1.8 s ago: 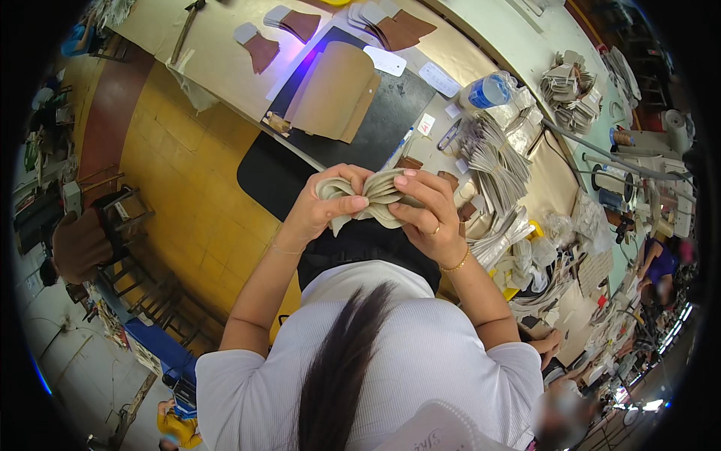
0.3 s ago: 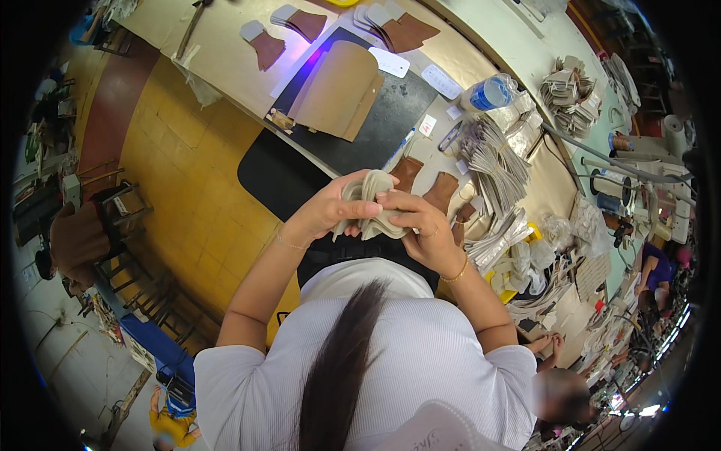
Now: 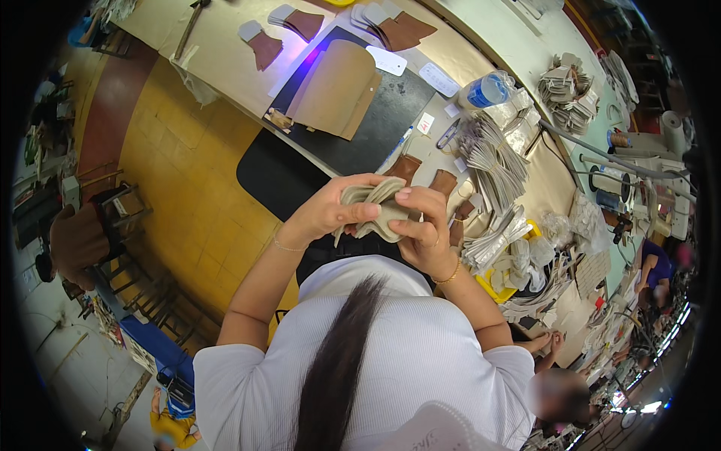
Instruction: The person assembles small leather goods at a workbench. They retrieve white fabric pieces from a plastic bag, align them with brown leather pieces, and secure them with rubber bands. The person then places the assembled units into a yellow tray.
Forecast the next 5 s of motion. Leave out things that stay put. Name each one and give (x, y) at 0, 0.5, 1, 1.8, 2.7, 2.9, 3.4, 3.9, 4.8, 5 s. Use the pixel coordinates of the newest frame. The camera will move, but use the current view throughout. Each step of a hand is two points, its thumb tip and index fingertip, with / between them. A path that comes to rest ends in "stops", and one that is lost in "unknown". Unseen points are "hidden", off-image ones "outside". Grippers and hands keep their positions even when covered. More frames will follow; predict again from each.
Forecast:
stack of white fabric pieces: (360, 201) (364, 206) (356, 200) (347, 187) (335, 181) (333, 177) (358, 185) (355, 194) (368, 192) (369, 192)
stack of white fabric pieces: (390, 212) (396, 213) (410, 212) (391, 217) (374, 142) stops
thin rubber band: hidden hidden hidden hidden hidden hidden hidden hidden (452, 177) (408, 185)
left hand: (380, 212)/(397, 185) (391, 242)/(404, 190) (375, 243)/(388, 159) (343, 188)/(377, 145) (323, 163)/(336, 149) (324, 161)/(338, 148) (342, 161)/(371, 162) (356, 179)/(369, 174) (376, 194)/(386, 172) (376, 203)/(388, 163)
right hand: (386, 224)/(394, 222) (385, 230)/(397, 233) (412, 222)/(425, 229) (399, 228)/(406, 213) (378, 144)/(387, 120) (383, 139)/(388, 128) (366, 178)/(362, 157) (413, 171)/(417, 159) (451, 174)/(457, 167) (422, 171)/(422, 162)

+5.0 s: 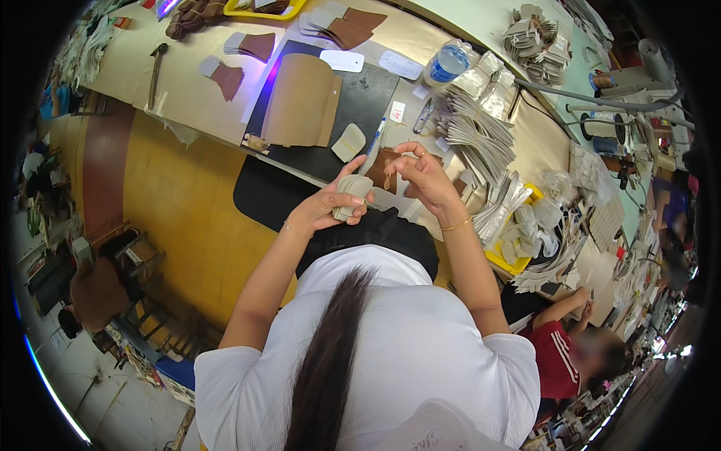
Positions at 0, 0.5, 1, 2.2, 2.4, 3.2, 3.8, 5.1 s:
stack of white fabric pieces: (351, 194) (316, 177) (326, 195) (348, 221) (354, 209) (339, 186) (360, 97) (359, 98)
stack of white fabric pieces: (348, 142) (348, 142) (348, 142) (348, 142) (348, 142) (348, 142) (354, 141) (368, 214)
thin rubber band: (389, 178) (384, 162) hidden (342, 217) (354, 209) (339, 189) (359, 101) (358, 99)
left hand: (359, 203)/(366, 161) (322, 174)/(330, 151) (334, 193)/(344, 177) (350, 236)/(368, 206) (358, 223)/(347, 182) (337, 195)/(337, 178) (363, 157)/(338, 127) (358, 246)/(383, 181)
right hand: (398, 161)/(397, 151) (387, 162)/(391, 153) (373, 165)/(376, 158) (353, 233)/(344, 213) (361, 214)/(360, 197) (382, 189)/(386, 171) (362, 99)/(370, 103) (385, 219)/(385, 199)

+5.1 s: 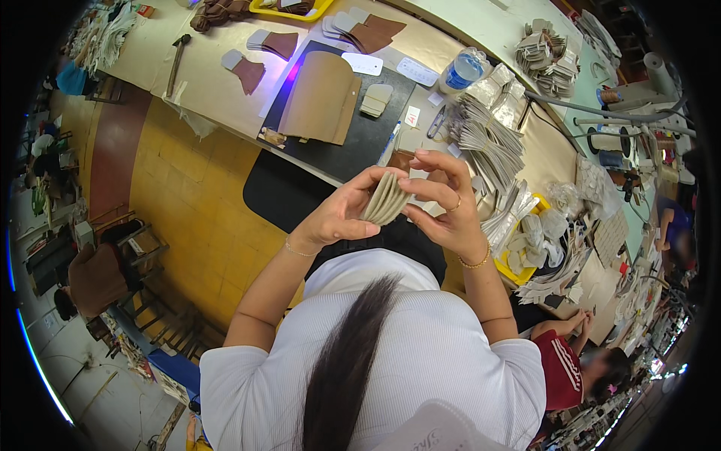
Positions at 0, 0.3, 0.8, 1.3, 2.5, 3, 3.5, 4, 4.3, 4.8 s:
stack of white fabric pieces: (385, 200) (387, 199) (388, 193) (358, 198) (377, 185) (401, 188) (379, 198) (369, 189) (373, 196) (378, 206)
banded bundle of brown leather pieces: (466, 197) (466, 197) (466, 197) (466, 197) (463, 208) (452, 189) (421, 171) stops
left hand: (373, 232)/(400, 172) (374, 233)/(401, 172) (374, 227)/(400, 169) (353, 201)/(369, 186) (379, 189)/(389, 181) (406, 191)/(400, 175) (385, 201)/(381, 181) (375, 193)/(386, 172) (380, 199)/(385, 172) (384, 208)/(385, 181)
right hand: (400, 210)/(403, 186) (401, 211)/(404, 188) (401, 206)/(405, 183) (371, 228)/(377, 223) (461, 193)/(477, 198) (464, 193)/(461, 169) (435, 179)/(430, 155) (442, 168)/(438, 163) stops

